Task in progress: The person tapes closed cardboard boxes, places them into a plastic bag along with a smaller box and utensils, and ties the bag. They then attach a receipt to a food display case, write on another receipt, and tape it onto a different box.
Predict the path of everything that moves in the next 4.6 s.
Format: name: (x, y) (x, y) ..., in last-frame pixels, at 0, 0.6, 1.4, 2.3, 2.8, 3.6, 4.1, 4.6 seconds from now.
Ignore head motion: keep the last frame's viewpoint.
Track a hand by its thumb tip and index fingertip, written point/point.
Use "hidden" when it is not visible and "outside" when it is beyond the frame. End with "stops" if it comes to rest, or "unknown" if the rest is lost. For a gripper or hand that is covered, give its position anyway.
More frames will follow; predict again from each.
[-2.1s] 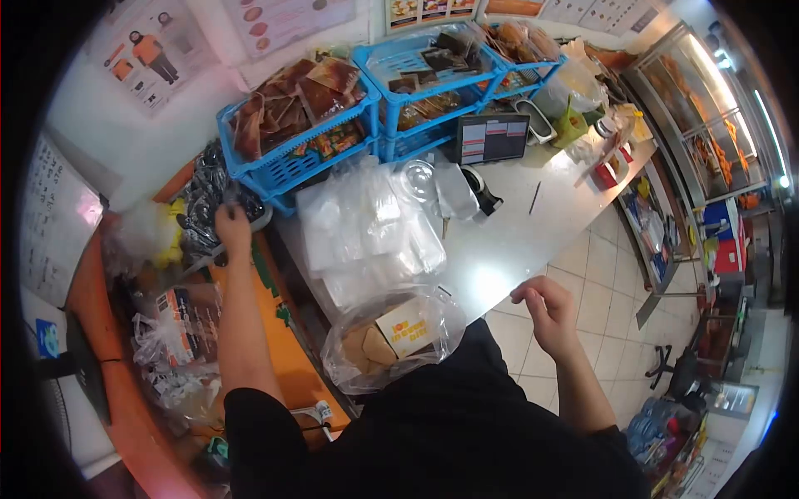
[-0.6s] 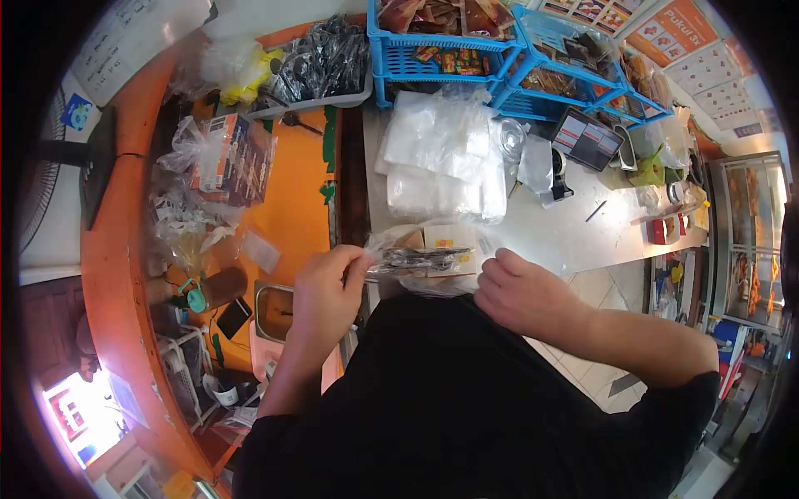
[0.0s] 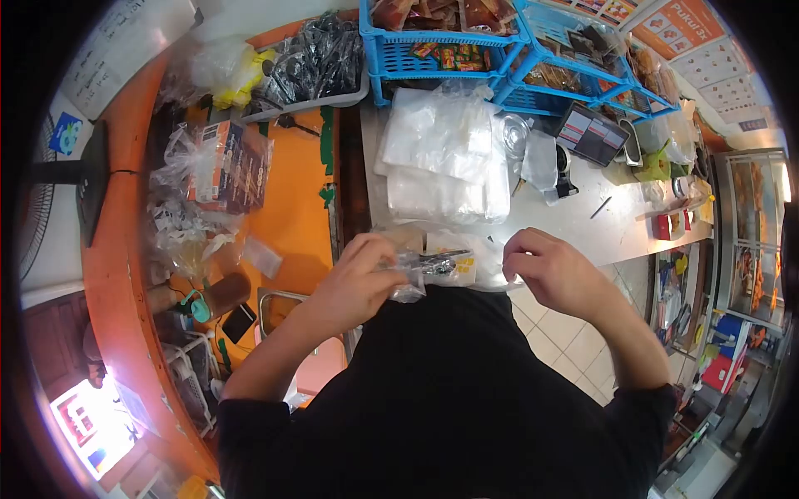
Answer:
clear plastic bag with food boxes: (439, 259) (425, 255) (519, 415) (453, 264) (446, 257) (453, 258) (429, 261) (435, 255)
wrapped black plastic utensils: (433, 263) hidden hidden (473, 126) (434, 259) hidden hidden hidden
left hand: (391, 275)/(404, 270) (477, 294)/(485, 293) (526, 447)/(542, 450) (289, 143)/(313, 98) (340, 240)/(358, 244) (440, 272)/(444, 263) (412, 268)/(409, 267) (420, 261)/(415, 259)
right hand: (528, 272)/(514, 273) (473, 284)/(439, 224) (439, 447)/(416, 436) unknown

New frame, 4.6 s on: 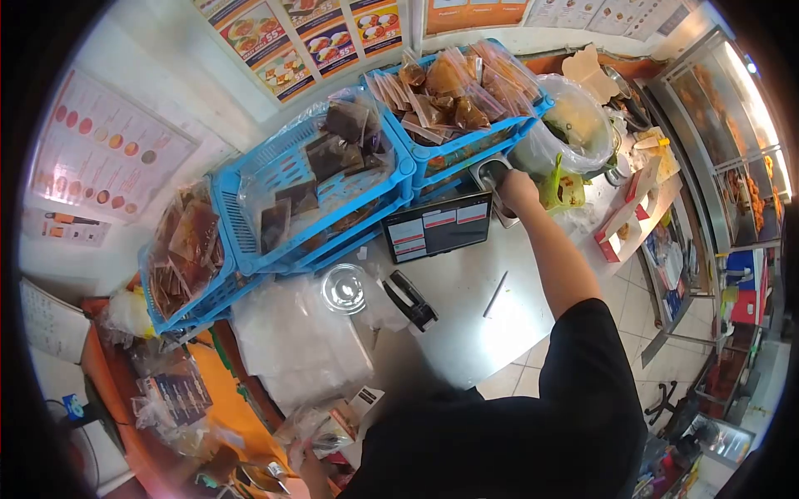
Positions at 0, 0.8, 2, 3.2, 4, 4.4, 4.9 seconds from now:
clear plastic bag with food boxes: (320, 430) (303, 447) (304, 445) (311, 445) (312, 446) (302, 451) (308, 441)
short printed receipt: (365, 400) (365, 400) (365, 400) (365, 400) (364, 388) (363, 383) (358, 383)
left hand: (309, 440)/(304, 440) (303, 444)/(302, 437) (312, 449)/(306, 449) (297, 439)/(296, 435) (285, 436)/(280, 436) (341, 468)/(338, 462) (309, 447)/(297, 439)
right hand: (500, 188)/(503, 185) (315, 451)/(314, 447) (309, 436)/(317, 428) (305, 445)/(307, 439) (337, 440)/(338, 427) (361, 387)/(367, 389) (350, 389)/(362, 387)

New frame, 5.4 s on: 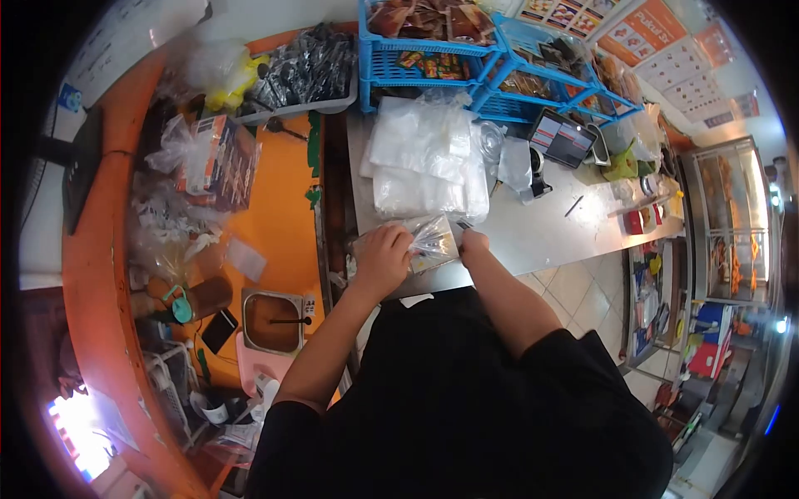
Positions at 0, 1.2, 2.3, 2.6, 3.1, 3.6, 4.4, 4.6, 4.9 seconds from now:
clear plastic bag with food boxes: (415, 245) (439, 232) (432, 238) (417, 243) (407, 250) (416, 248) (401, 252) stops
short printed receipt: (463, 226) (437, 222) (443, 228) (445, 234) (440, 242) (444, 238) (428, 246) stops
left hand: (411, 248)/(408, 237) (444, 255)/(439, 225) (451, 251)/(437, 226) (448, 255)/(436, 229) (446, 262)/(436, 237) (445, 262)/(428, 254) (436, 272)/(426, 279) (431, 280)/(424, 282) (430, 274)/(433, 278)
right hand: (464, 224)/(466, 229) (541, 172)/(540, 177) (533, 212)/(530, 212) (439, 204)/(433, 208) (417, 214)/(418, 209) (555, 177)/(563, 171) (534, 196)/(531, 200) (535, 196)/(533, 196) (502, 264)/(495, 272)

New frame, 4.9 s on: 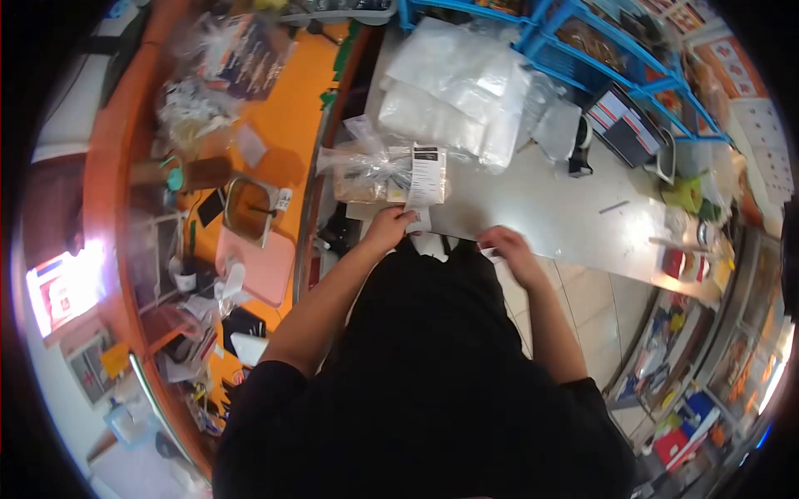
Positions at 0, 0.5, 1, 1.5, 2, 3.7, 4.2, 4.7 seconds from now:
clear plastic bag with food boxes: (385, 172) (385, 172) (399, 166) (399, 152) (396, 159) hidden hidden (52, 234)
short printed receipt: (426, 178) (427, 183) (429, 177) (432, 156) (431, 156) hidden hidden hidden
left hand: (415, 209)/(420, 215) (418, 221)/(421, 216) (386, 180)/(412, 136) (378, 168)/(415, 117) (388, 178)/(408, 121) (326, 330)/(331, 327) (328, 321)/(331, 317) (337, 311)/(338, 306)
right hand: (494, 227)/(484, 233) (419, 228)/(417, 237) (418, 221)/(413, 226) (418, 187)/(415, 188) (429, 239)/(428, 242) (396, 143)/(395, 136) (318, 87)/(339, 86) unknown

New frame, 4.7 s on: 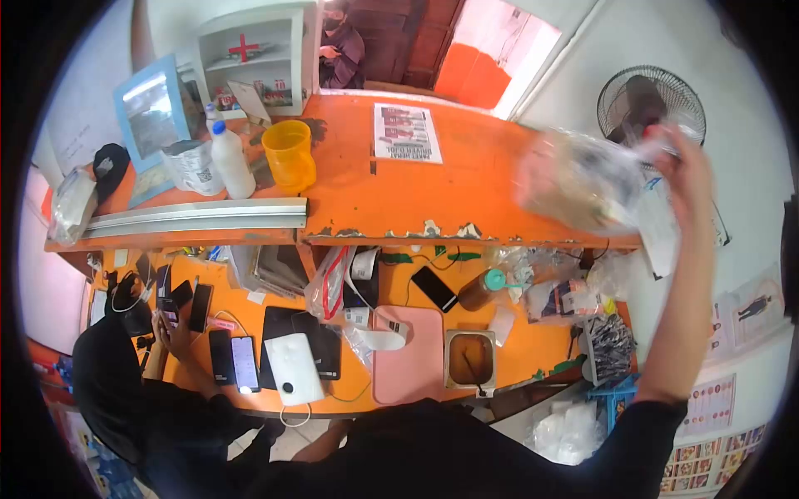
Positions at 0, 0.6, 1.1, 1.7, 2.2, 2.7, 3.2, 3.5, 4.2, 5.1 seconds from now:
clear plastic bag with food boxes: (578, 182) (468, 122) (468, 122) (468, 122) (468, 122) hidden hidden hidden hidden hidden
short printed receipt: (657, 227) (510, 139) (510, 139) (510, 139) (510, 139) hidden hidden hidden hidden hidden
long strip of printed receipts: (378, 333) (378, 333) (378, 324) (322, 342) (278, 361) (440, 355) (486, 384) (460, 388) (482, 370) (443, 327)
left hand: (352, 426)/(352, 422) (354, 366)/(353, 370) (377, 314)/(373, 309) (295, 418)/(300, 401) (324, 412)/(330, 397) (422, 348)/(439, 340) (379, 355)/(389, 350) (468, 392)/(471, 385) (415, 343)/(424, 355) (464, 282)/(477, 266)
right hand: (674, 125)/(659, 121) (531, 102)/(533, 89) (529, 386)/(524, 384) (456, 373)/(450, 369) (423, 381)/(420, 362) (479, 359)/(464, 348) (620, 402)/(628, 386) (461, 394)/(470, 349) (491, 369)/(482, 354) (467, 365)/(451, 359)

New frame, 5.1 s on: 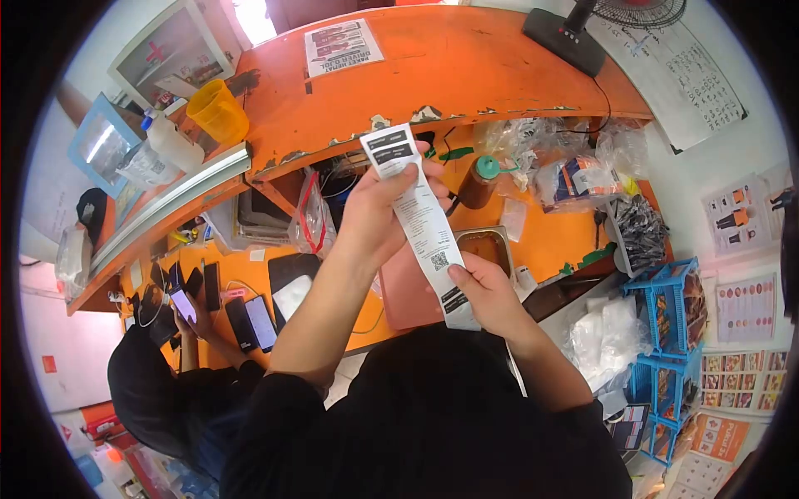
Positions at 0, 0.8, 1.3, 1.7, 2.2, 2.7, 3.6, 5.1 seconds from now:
long strip of printed receipts: (424, 227) (459, 292) (443, 282) (470, 277) (427, 276) (441, 291) (476, 292) (442, 326)
torn curled receipt: hidden hidden hidden (359, 294) (338, 268) (357, 243) (393, 198) (393, 198)
left hand: (410, 164)/(425, 143) (442, 262)/(447, 251) (426, 256)/(422, 260) (393, 245)/(389, 242) (373, 234)/(369, 237) (390, 245)/(386, 221) (430, 264)/(423, 228) (438, 301)/(434, 304)
right hand: (451, 265)/(433, 261) (450, 271)/(446, 272) (437, 264)/(438, 262) (460, 252)/(456, 247) (466, 301)/(461, 303) (468, 297)/(466, 299) (471, 270)/(470, 266) (445, 305)/(449, 310)

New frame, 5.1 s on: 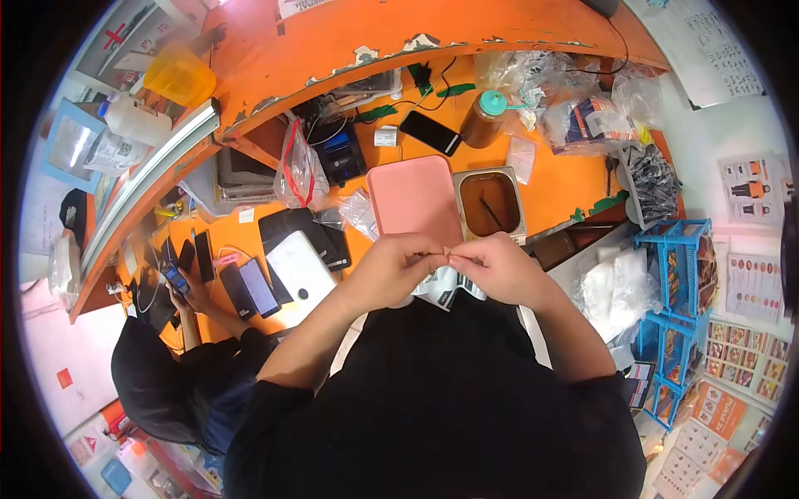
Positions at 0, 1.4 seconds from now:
long strip of printed receipts: (449, 284) (447, 249)
left hand: (444, 256)/(440, 258) (406, 225)/(400, 215)
right hand: (452, 260)/(457, 265) (466, 248)/(458, 239)

